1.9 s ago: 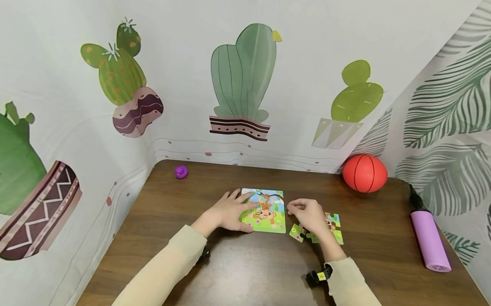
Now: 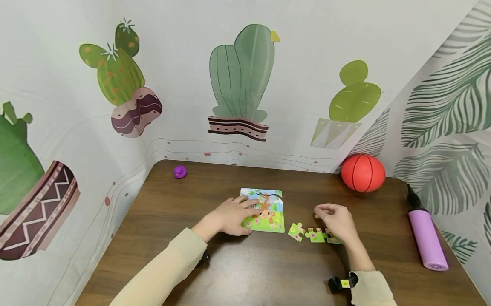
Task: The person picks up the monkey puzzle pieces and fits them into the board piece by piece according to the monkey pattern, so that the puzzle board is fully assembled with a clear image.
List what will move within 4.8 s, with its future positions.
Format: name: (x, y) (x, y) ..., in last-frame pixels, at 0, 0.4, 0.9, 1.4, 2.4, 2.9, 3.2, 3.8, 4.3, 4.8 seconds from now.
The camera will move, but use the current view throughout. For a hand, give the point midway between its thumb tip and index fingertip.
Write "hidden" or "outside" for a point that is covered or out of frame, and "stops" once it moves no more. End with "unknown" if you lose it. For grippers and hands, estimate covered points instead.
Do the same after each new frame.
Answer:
blue and green puzzle piece: (332, 219) (332, 219) (330, 219) (329, 219) (329, 218) (331, 218) (330, 219) (314, 213) (287, 211) (275, 207)
right hand: (317, 209) (332, 211) (336, 214) (335, 216) (332, 220) (333, 219) (336, 218) (322, 209) (295, 207) (282, 205)

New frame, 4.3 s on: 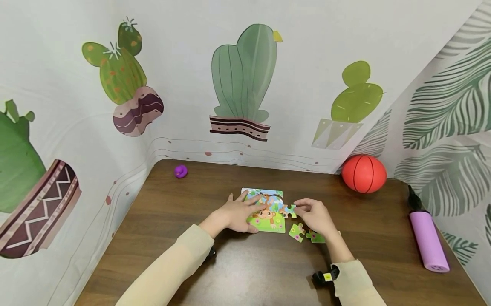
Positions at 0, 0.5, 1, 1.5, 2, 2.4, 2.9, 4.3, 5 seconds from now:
blue and green puzzle piece: (288, 211) (276, 207) stops
right hand: (296, 207) (283, 205) (280, 205) (288, 206) (298, 220) (298, 228) (299, 232) (299, 232) (299, 221)

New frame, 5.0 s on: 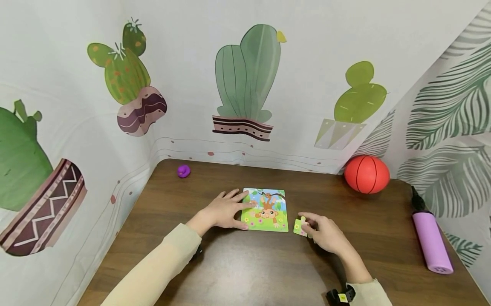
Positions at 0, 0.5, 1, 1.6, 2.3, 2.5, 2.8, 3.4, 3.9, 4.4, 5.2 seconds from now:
green flowered corner puzzle piece: (301, 226) (298, 224) (294, 226) (276, 221) (252, 216) (251, 216) (251, 217) stops
right hand: (301, 221) (302, 222) (299, 223) (281, 217) (259, 213) (257, 213) (257, 213) (286, 210) (321, 218) (328, 226) (326, 228)

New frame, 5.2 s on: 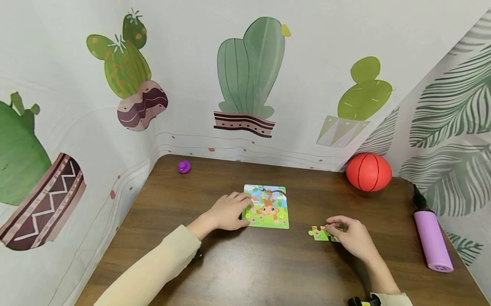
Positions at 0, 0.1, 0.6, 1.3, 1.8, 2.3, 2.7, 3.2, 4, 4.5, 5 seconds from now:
green edge puzzle piece with pink flower: (320, 234) (320, 234) (320, 234) (320, 234) (320, 234) (320, 234) (320, 228) (317, 227) (288, 219) (269, 218) (265, 217)
left hand: (253, 215) (253, 215) (254, 214) (254, 213) (258, 209) (262, 204) (262, 203) unknown
right hand: (328, 226) (328, 226) (328, 227) (323, 235) (324, 236) (323, 235) (323, 225) (323, 225) (296, 219) (277, 215) (274, 214)

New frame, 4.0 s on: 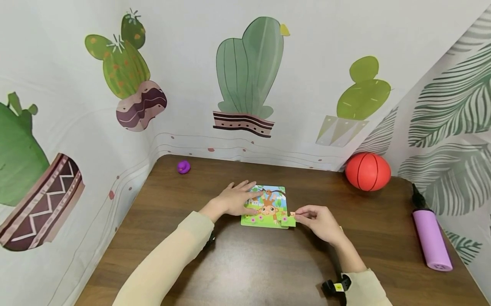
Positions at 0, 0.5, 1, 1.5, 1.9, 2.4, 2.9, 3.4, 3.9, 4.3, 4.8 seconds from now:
green edge puzzle piece with pink flower: (287, 219) (268, 218) stops
right hand: (296, 218) (277, 215) (273, 214) (274, 214) (274, 215) (291, 212) (329, 222) (336, 235) (337, 235) (339, 234) (340, 231)

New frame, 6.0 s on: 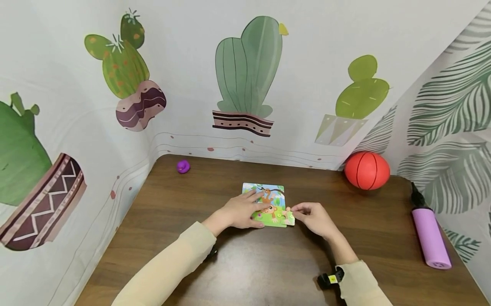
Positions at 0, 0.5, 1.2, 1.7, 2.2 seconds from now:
right hand: (293, 214) (283, 212) (281, 217) stops

